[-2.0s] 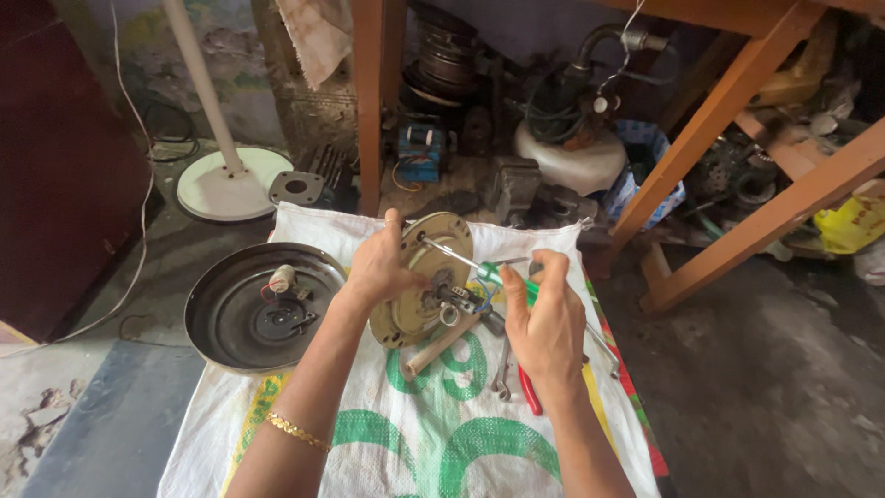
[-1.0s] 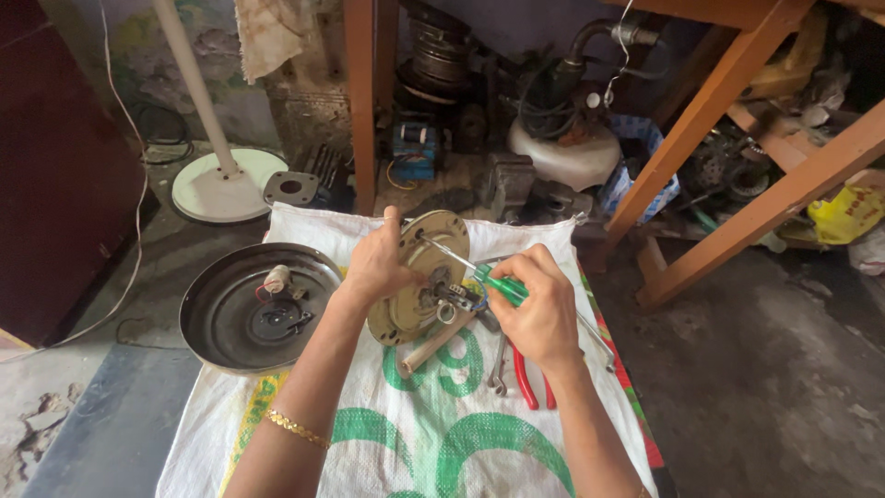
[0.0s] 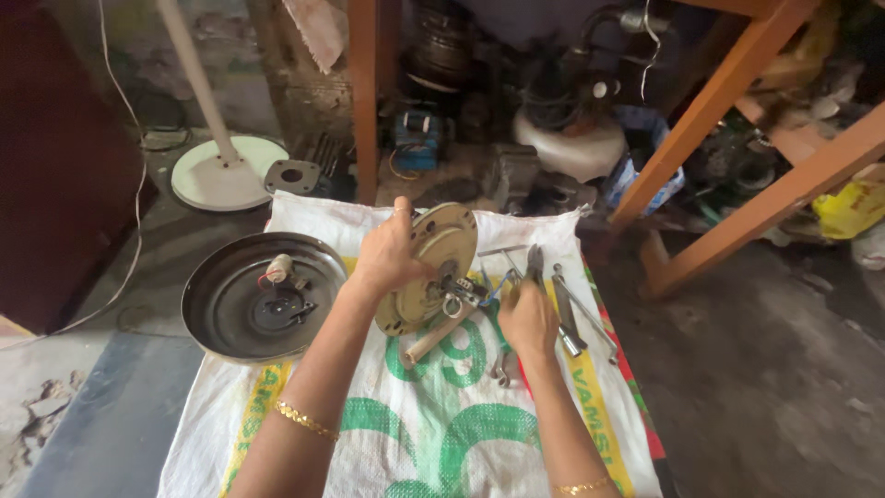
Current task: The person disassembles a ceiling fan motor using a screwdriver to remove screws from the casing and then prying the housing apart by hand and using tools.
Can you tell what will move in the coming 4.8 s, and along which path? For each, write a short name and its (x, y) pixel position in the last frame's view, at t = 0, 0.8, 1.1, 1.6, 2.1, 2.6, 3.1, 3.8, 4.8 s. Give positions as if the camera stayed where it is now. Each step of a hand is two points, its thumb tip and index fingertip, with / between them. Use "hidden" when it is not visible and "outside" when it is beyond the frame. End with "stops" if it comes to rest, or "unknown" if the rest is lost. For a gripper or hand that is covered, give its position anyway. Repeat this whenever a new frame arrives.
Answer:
green-handled screwdriver: (509, 293) (461, 356) stops
left hand: (431, 276)/(404, 214) (436, 279)/(406, 203) (437, 277)/(406, 205) (432, 251)/(409, 212) (435, 268)/(408, 209) (431, 253)/(409, 214) (434, 260)/(409, 217) stops
right hand: (506, 285)/(513, 286) (446, 231)/(446, 230) (445, 226)/(445, 222) (438, 221)/(445, 228) (434, 227)/(443, 227) (438, 231)/(444, 226) (438, 229)/(442, 230) (437, 221)/(446, 228) (439, 217)/(446, 225)

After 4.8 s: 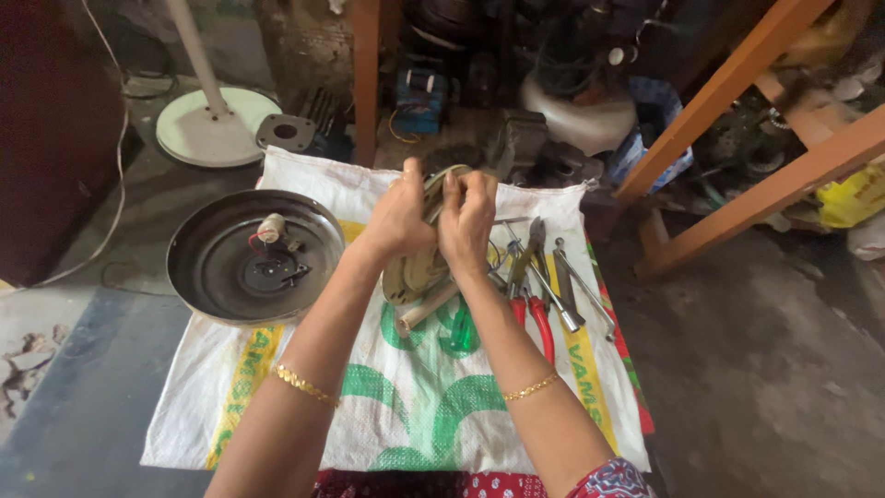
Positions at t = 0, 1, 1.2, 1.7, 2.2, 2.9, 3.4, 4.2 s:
left hand: (433, 223)/(417, 161) (434, 167)/(428, 173) (433, 168)/(426, 176) (433, 167)/(427, 176) (427, 166)/(424, 177) (430, 167)/(426, 177) stops
right hand: (447, 176)/(453, 185) (445, 185)/(453, 193) (445, 187)/(452, 192) (444, 187)/(448, 194) (441, 188)/(447, 191) (440, 191)/(447, 193) (449, 201)/(449, 197) (458, 193)/(448, 186)

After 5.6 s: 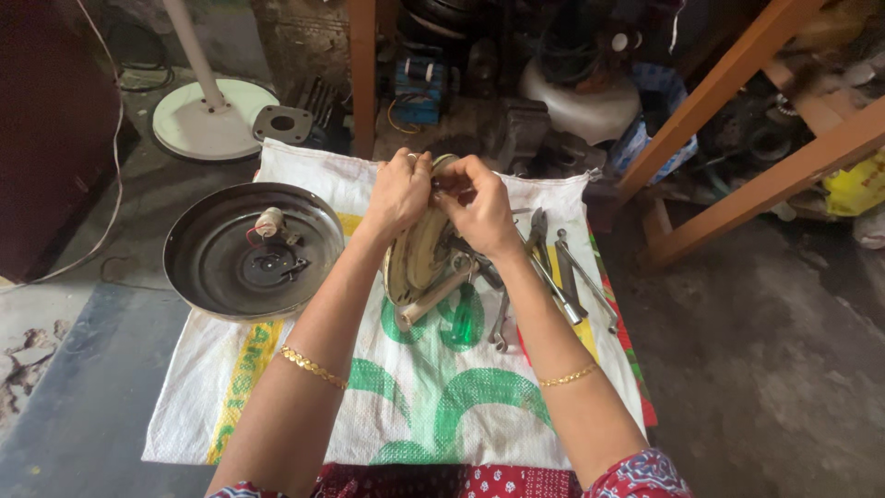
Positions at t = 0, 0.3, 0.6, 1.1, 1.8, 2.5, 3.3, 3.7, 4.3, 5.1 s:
left hand: (425, 154)/(420, 162) (426, 153)/(423, 163) (424, 152)/(421, 163) (424, 154)/(422, 164) (417, 152)/(418, 161) (428, 155)/(420, 165) (427, 155)/(421, 168) (427, 155)/(423, 169) (426, 155)/(419, 168) (423, 154)/(413, 141)
right hand: (436, 191)/(443, 177) (439, 173)/(444, 177) (437, 186)/(443, 178) (441, 188)/(441, 180) (432, 189)/(437, 176) (439, 180)/(445, 179) (441, 191)/(450, 177) (442, 185)/(446, 183) (440, 182)/(446, 181) (344, 161)/(339, 152)

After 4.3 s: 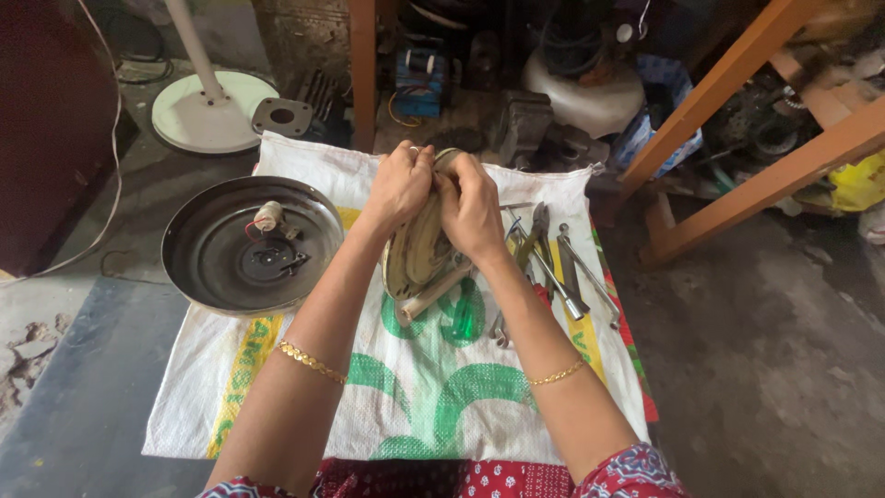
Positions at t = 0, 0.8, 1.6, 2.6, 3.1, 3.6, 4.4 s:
left hand: (428, 147)/(421, 160) (425, 146)/(415, 132) (412, 127)/(415, 129) (405, 251)/(381, 225) (414, 214)/(428, 168) (419, 211)/(430, 159) (427, 225)/(429, 156)
right hand: (443, 175)/(448, 173) (345, 153)/(339, 143) (430, 130)/(430, 151) (459, 154)/(453, 162) (487, 162)/(451, 167) (492, 176)/(464, 184) (464, 308)/(475, 297)

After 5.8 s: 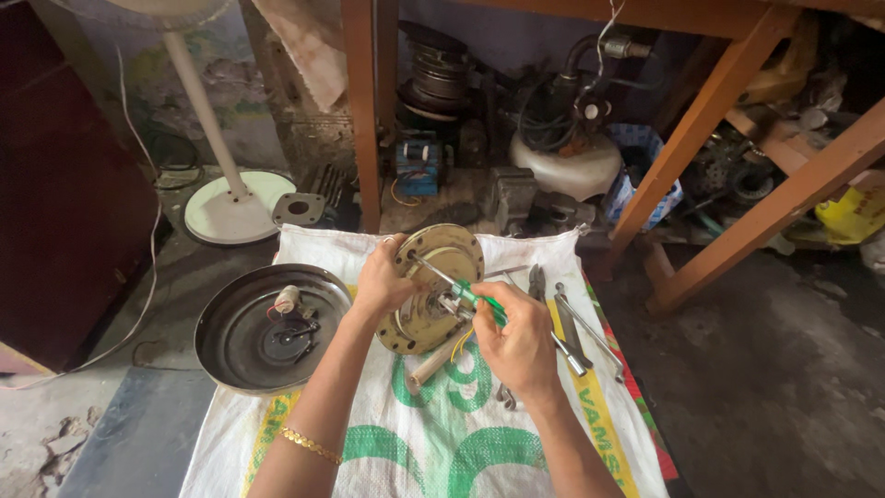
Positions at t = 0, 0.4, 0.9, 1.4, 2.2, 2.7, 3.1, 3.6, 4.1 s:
green-handled screwdriver: (466, 293) (458, 294) (476, 290) (468, 280) (465, 280) (452, 282) (454, 280) (451, 279) (445, 273)
right hand: (481, 302)/(477, 287) (474, 309)/(470, 292) (480, 296)/(484, 284) (475, 289)/(471, 278) (470, 285)/(487, 278) (463, 284)/(476, 280) (453, 278)/(478, 274) (457, 278)/(473, 276) (449, 270)/(469, 262)

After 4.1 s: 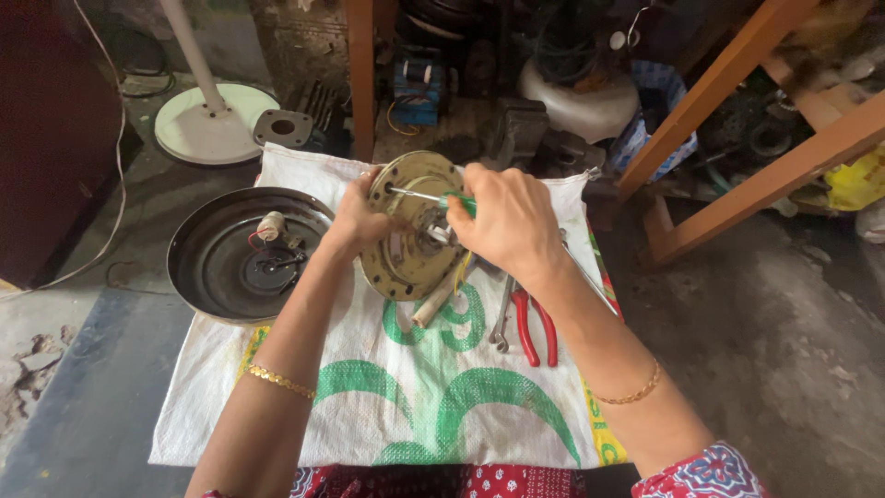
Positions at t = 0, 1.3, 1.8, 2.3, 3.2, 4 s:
beige round fan motor housing: (413, 225) (415, 285) (417, 287) (416, 289) (420, 283) (426, 270)
green-handled screwdriver: (454, 201) (366, 238) (369, 251) (371, 249) (506, 193) (482, 215)
left hand: (411, 228)/(393, 172) (409, 292)/(375, 279) (403, 304)/(370, 297) (399, 288)/(337, 279) (397, 290)/(348, 285) (400, 294)/(371, 284)
right hand: (451, 201)/(475, 194) (361, 245)/(352, 212) (365, 243)/(359, 222) (374, 234)/(360, 222) (526, 155)/(518, 146) (467, 231)/(482, 235)

